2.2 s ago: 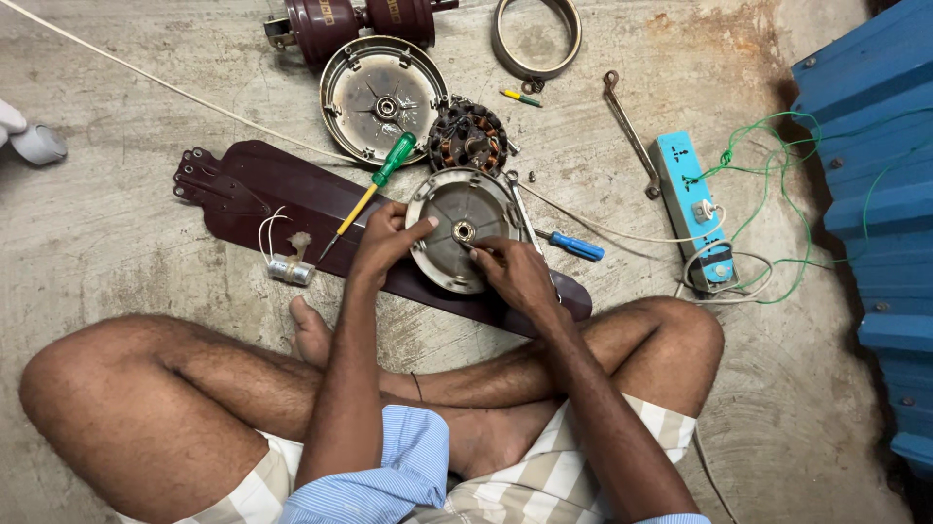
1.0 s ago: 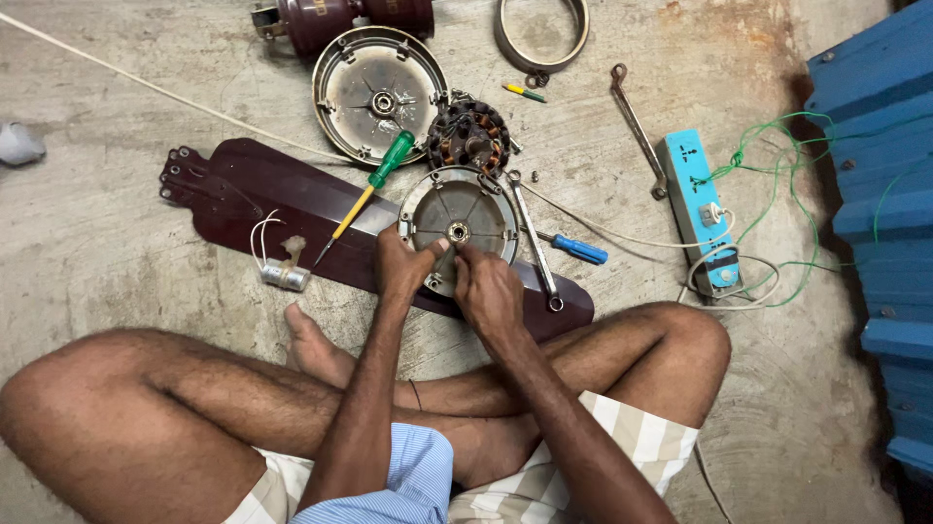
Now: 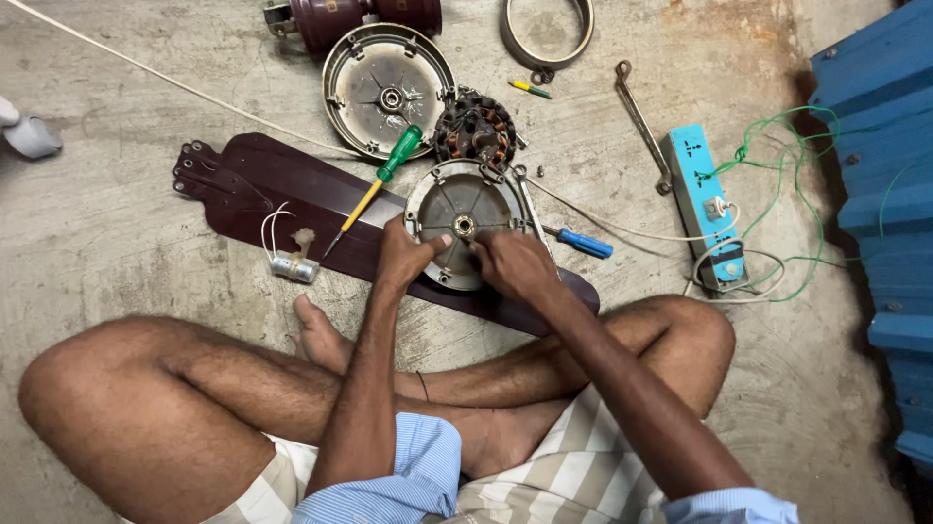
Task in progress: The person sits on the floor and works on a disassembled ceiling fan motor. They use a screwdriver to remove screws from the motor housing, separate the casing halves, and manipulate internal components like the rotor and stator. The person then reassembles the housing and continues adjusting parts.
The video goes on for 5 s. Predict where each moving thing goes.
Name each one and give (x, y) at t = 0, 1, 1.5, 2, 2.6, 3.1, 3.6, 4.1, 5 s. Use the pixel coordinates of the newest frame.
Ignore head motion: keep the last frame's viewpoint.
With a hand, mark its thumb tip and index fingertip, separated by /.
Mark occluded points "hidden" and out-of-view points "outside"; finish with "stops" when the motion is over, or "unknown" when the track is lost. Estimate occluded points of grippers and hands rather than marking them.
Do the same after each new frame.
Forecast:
maroon motor cover with stickers: (465, 226) (461, 222) (461, 220) (460, 218) (461, 218) (460, 217) (463, 217) (461, 217) (496, 219)
amber-handled screwdriver: hidden (474, 243) (515, 249) (494, 247) (508, 229) (497, 235) (501, 230) (483, 239) (503, 256)
left hand: (449, 242)/(433, 221) (448, 240)/(430, 219) (444, 231)/(424, 212) (445, 229)/(420, 213) (444, 229)/(422, 214) (445, 228)/(424, 214) (444, 229)/(429, 212) (440, 228)/(427, 213) (466, 226)/(459, 209)
right hand: (478, 248)/(478, 253) (471, 249)/(480, 245) (502, 246)/(506, 224) (483, 254)/(485, 237) (505, 237)/(507, 215) (500, 238)/(504, 224) (505, 234)/(507, 218) (493, 247)/(489, 237) (498, 269)/(501, 230)

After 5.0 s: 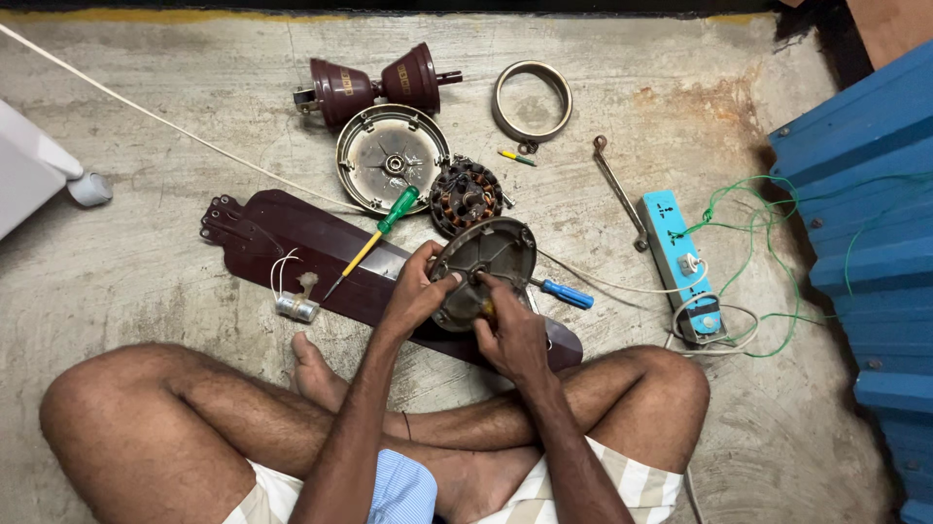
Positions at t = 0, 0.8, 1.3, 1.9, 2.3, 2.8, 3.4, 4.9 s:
maroon motor cover with stickers: (483, 274) (481, 269) (482, 269) (525, 271) (514, 281) (494, 285) (456, 275) (464, 282)
amber-handled screwdriver: (488, 307) (496, 298) (512, 289) hidden hidden hidden (501, 292) (482, 290)
left hand: (455, 279)/(449, 264) (456, 274)/(451, 261) (457, 275)/(453, 263) (476, 309)/(477, 260) (491, 278)/(465, 247) (465, 269)/(464, 255) (444, 269)/(426, 254) (455, 283)/(429, 255)
right hand: (484, 319)/(487, 283) (473, 307)/(481, 271) (485, 305)/(485, 297) (550, 297)/(537, 299) (571, 309)/(534, 281) (539, 292)/(521, 282) (497, 301)/(501, 283) (481, 303)/(485, 295)

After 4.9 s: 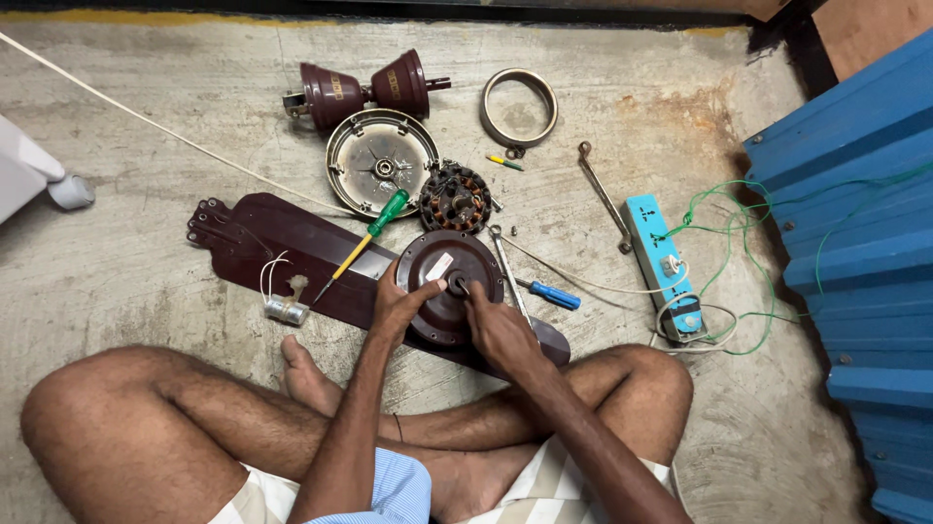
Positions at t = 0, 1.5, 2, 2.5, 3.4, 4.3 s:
amber-handled screwdriver: (468, 293) (472, 307) (463, 306) (465, 305) (468, 305) (481, 308)
left hand: (442, 286)/(415, 259) (440, 283)/(422, 261) (432, 285)/(421, 271) (435, 283)/(420, 269) (449, 284)/(438, 266) (460, 288)/(446, 261)
right hand: (468, 306)/(471, 298) (474, 287)/(463, 311) (472, 300)/(458, 324) (459, 295)/(467, 335) (470, 303)/(475, 335) (486, 301)/(477, 335)

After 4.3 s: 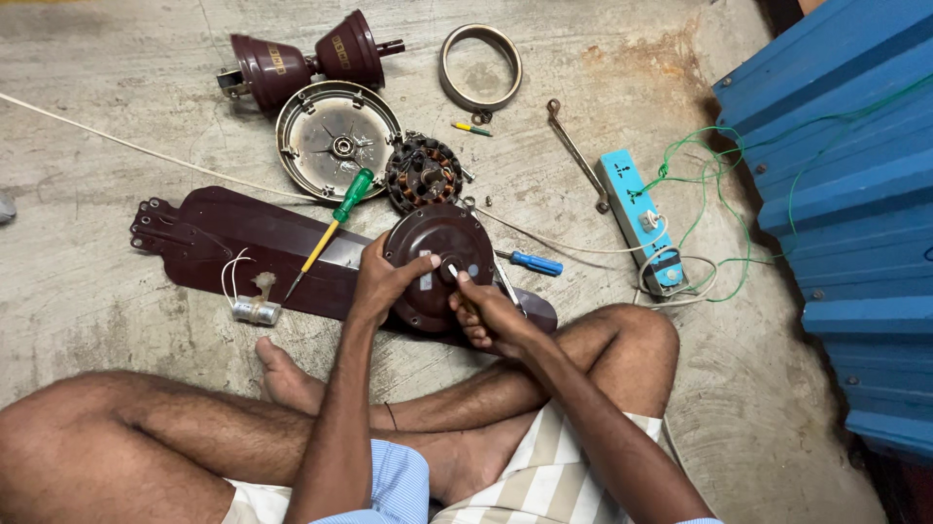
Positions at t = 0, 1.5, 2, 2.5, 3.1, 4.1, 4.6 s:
silver ring spanner: (503, 274) (503, 274) (505, 270) (493, 260) (491, 234) (512, 228) (479, 251)
left hand: (435, 262)/(418, 236) (459, 287)/(447, 293) (454, 279)/(464, 298) (453, 280)/(461, 296) stops
right hand: (464, 274)/(457, 309) (452, 258)/(461, 270) (508, 276)/(518, 261) (535, 279)/(532, 263) (523, 236)/(518, 242) (528, 251)/(524, 247) (518, 250)/(506, 247)

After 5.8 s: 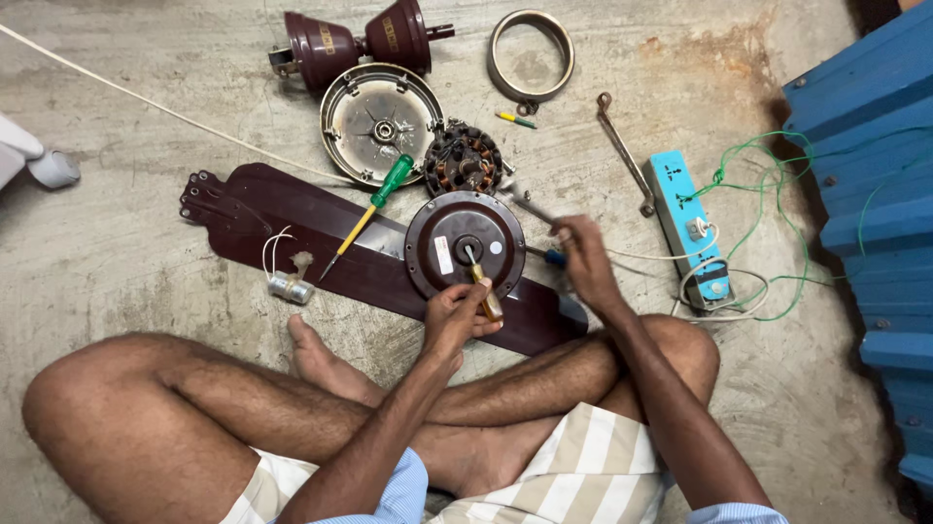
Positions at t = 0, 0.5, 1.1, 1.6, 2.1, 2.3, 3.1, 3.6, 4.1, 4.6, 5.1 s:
amber-handled screwdriver: (483, 282) (481, 283) (482, 284) (484, 281) (480, 287) (485, 297) (455, 275) (472, 287) (482, 258) (492, 229) (396, 200)
silver ring spanner: (551, 220) (515, 243) (511, 245) (555, 215) (536, 243) (546, 227) (529, 229) (528, 245) (533, 254) (554, 256) (583, 234)
left hand: (484, 283)/(490, 294) (484, 280)/(489, 293) (485, 280)/(490, 293) (485, 279)/(492, 294) (482, 287)/(486, 301) (490, 293)/(498, 309) (464, 284)/(448, 272) (464, 292)/(476, 268) (480, 253)/(484, 241) (487, 236)/(485, 213) (420, 210)/(409, 194)
right hand: (565, 231)/(551, 229) (549, 243)/(539, 238) (548, 247)/(543, 243) (579, 236)/(575, 228) (539, 275)/(535, 281) (538, 271)/(532, 283) (534, 266)/(525, 282) (534, 279)/(527, 290) (545, 298)/(539, 291) (562, 296)/(563, 288) (573, 263)/(569, 274)

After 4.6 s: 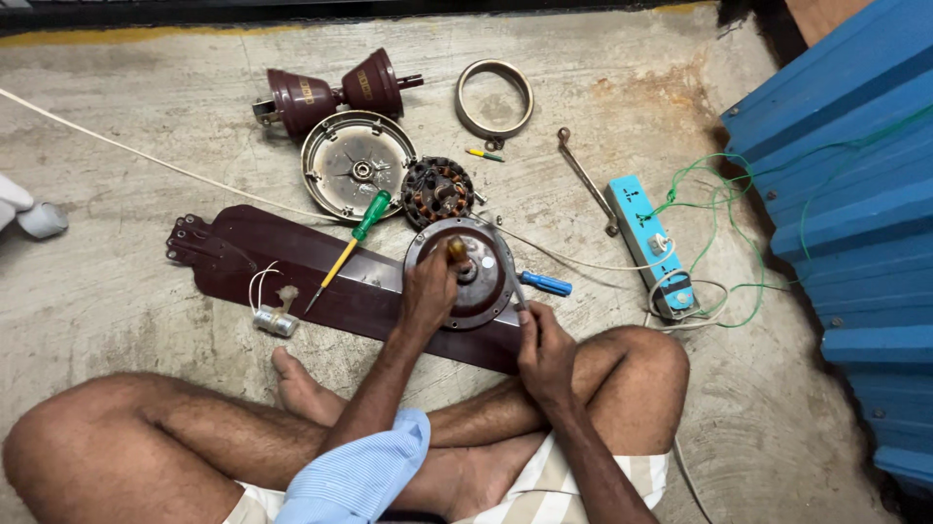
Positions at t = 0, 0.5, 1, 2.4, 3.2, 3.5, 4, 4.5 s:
maroon motor cover with stickers: (459, 272) (459, 272) (454, 267) (452, 285) (445, 286) (451, 286) (462, 281) (461, 288)
amber-handled screwdriver: (458, 253) (363, 231) (384, 249) hidden (405, 259) (416, 256) (430, 249) (422, 249)
silver ring spanner: (512, 274) (540, 251) (530, 249) (544, 253) (529, 244) stops
left hand: (454, 260)/(450, 238) (386, 239)/(375, 225) (422, 260)/(407, 259) (419, 260)/(424, 261) (431, 268)/(419, 271) (438, 283)/(428, 265) (442, 286)/(428, 252) (440, 285)/(426, 260)
right hand: (525, 311)/(526, 304) (536, 280)/(534, 291) (503, 273)/(517, 283) (506, 283)/(516, 290) (459, 307)/(453, 295) (468, 301)/(461, 285) (468, 317)/(465, 283) (474, 313)/(456, 290)

